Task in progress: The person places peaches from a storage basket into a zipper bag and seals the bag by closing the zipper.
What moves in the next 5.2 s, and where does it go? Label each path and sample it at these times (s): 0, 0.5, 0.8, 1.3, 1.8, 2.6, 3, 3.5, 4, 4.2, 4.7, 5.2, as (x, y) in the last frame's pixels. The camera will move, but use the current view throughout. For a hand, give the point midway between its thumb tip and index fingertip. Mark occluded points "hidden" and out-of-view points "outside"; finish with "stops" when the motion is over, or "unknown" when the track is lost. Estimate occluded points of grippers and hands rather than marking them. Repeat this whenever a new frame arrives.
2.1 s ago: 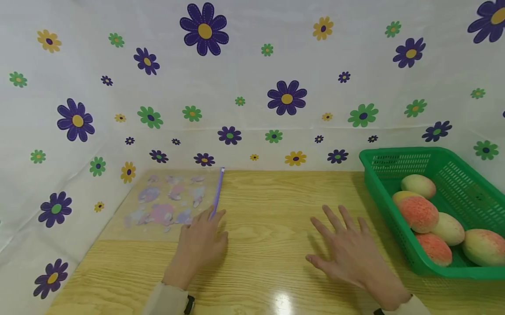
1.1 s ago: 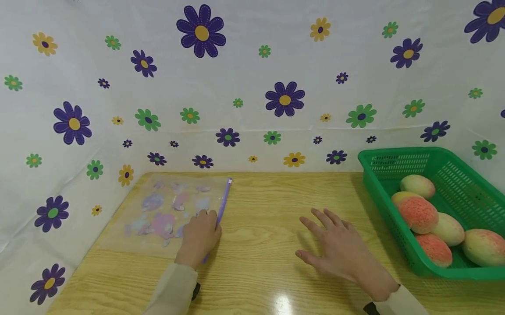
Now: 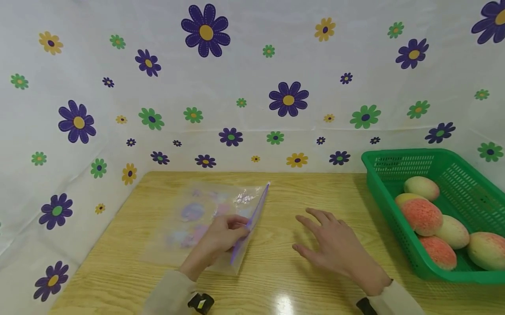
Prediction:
clear printed bag with purple zipper: (205, 224) (220, 226) (226, 227) (233, 229) (235, 230) (239, 231) (238, 232) (240, 231) (242, 230) (247, 230) (261, 229) (265, 226)
left hand: (242, 223) (256, 223) (263, 224) (270, 228) (273, 228) (278, 228) (276, 222) (274, 217) (270, 213) (263, 210) (247, 203) (256, 203)
right hand: (285, 226) (280, 221) (280, 216) (282, 209) (281, 207) (281, 209) (281, 212) (286, 212) (282, 220) (286, 221) (302, 216) (306, 214)

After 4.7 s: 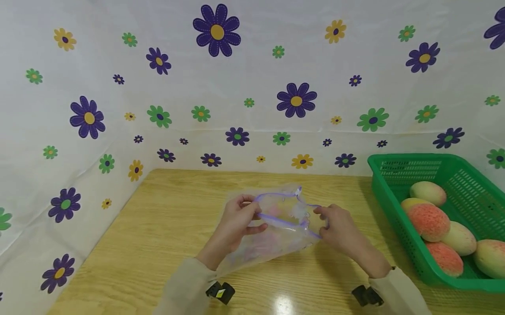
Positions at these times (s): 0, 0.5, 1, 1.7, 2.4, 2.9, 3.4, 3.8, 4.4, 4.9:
clear printed bag with purple zipper: (267, 229) (270, 226) (270, 224) (262, 223) stops
left hand: (252, 202) (262, 203) (264, 199) stops
right hand: (307, 218) (311, 215) (306, 215) (304, 209) (322, 197) (341, 189) (359, 188) (377, 187) (394, 183) (399, 189)

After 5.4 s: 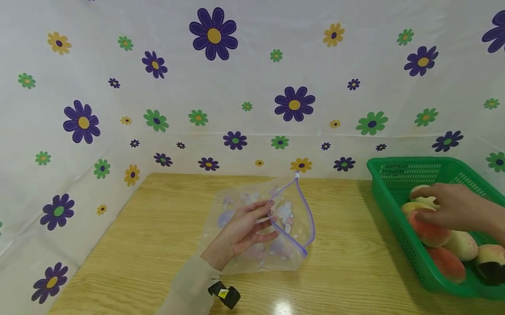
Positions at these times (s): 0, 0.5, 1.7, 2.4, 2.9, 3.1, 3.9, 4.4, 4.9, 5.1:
red peach: (429, 227) (428, 225) (426, 218) (427, 209) (417, 207) (410, 207) (371, 206) (335, 215) (310, 221) (305, 223)
right hand: (397, 207) (397, 218) (399, 216) (398, 206) (388, 204) (380, 205) (345, 205) (313, 213) (292, 219) (288, 221)

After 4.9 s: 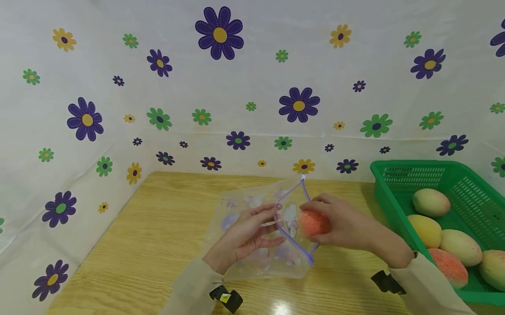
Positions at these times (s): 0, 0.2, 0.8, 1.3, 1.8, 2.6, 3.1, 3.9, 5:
clear printed bag with purple zipper: (261, 230) (262, 231) (259, 225) (260, 224) (264, 218) (270, 213) (273, 217) (271, 218) (259, 216)
red peach: (315, 223) (309, 225) (308, 228) (305, 227) hidden hidden hidden hidden hidden
left hand: (270, 205) (271, 205) (267, 201) (264, 197) (262, 188) (266, 187) (272, 196) (266, 200) (264, 192)
right hand: (295, 220) (290, 222) (290, 226) (291, 222) (290, 216) (297, 205) (332, 195) (391, 199) (397, 218)

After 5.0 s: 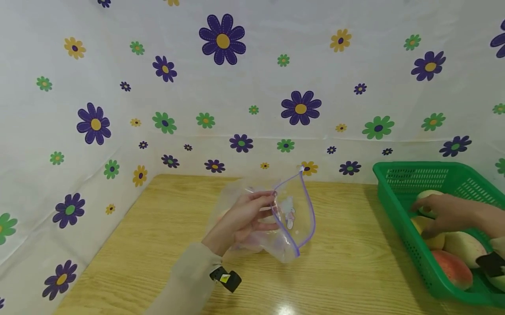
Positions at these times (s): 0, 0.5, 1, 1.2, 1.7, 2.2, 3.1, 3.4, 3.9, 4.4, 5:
yellow peach with red blush: (428, 233) (427, 232) (427, 232) (427, 232) (427, 230) (429, 222) (433, 206) (432, 203) (427, 200) (411, 198) (394, 199)

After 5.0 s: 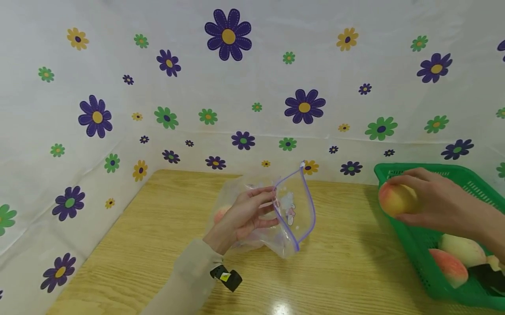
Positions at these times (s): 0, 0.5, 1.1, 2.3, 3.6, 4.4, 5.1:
yellow peach with red blush: (398, 199) (381, 201) (348, 202) (303, 211) (272, 215) hidden hidden
left hand: (267, 188) (267, 189) (268, 189) (267, 189) (257, 169) (264, 181) (261, 174)
right hand: (373, 201) (358, 203) (329, 203) (289, 212) (287, 205) (296, 202) (330, 186)

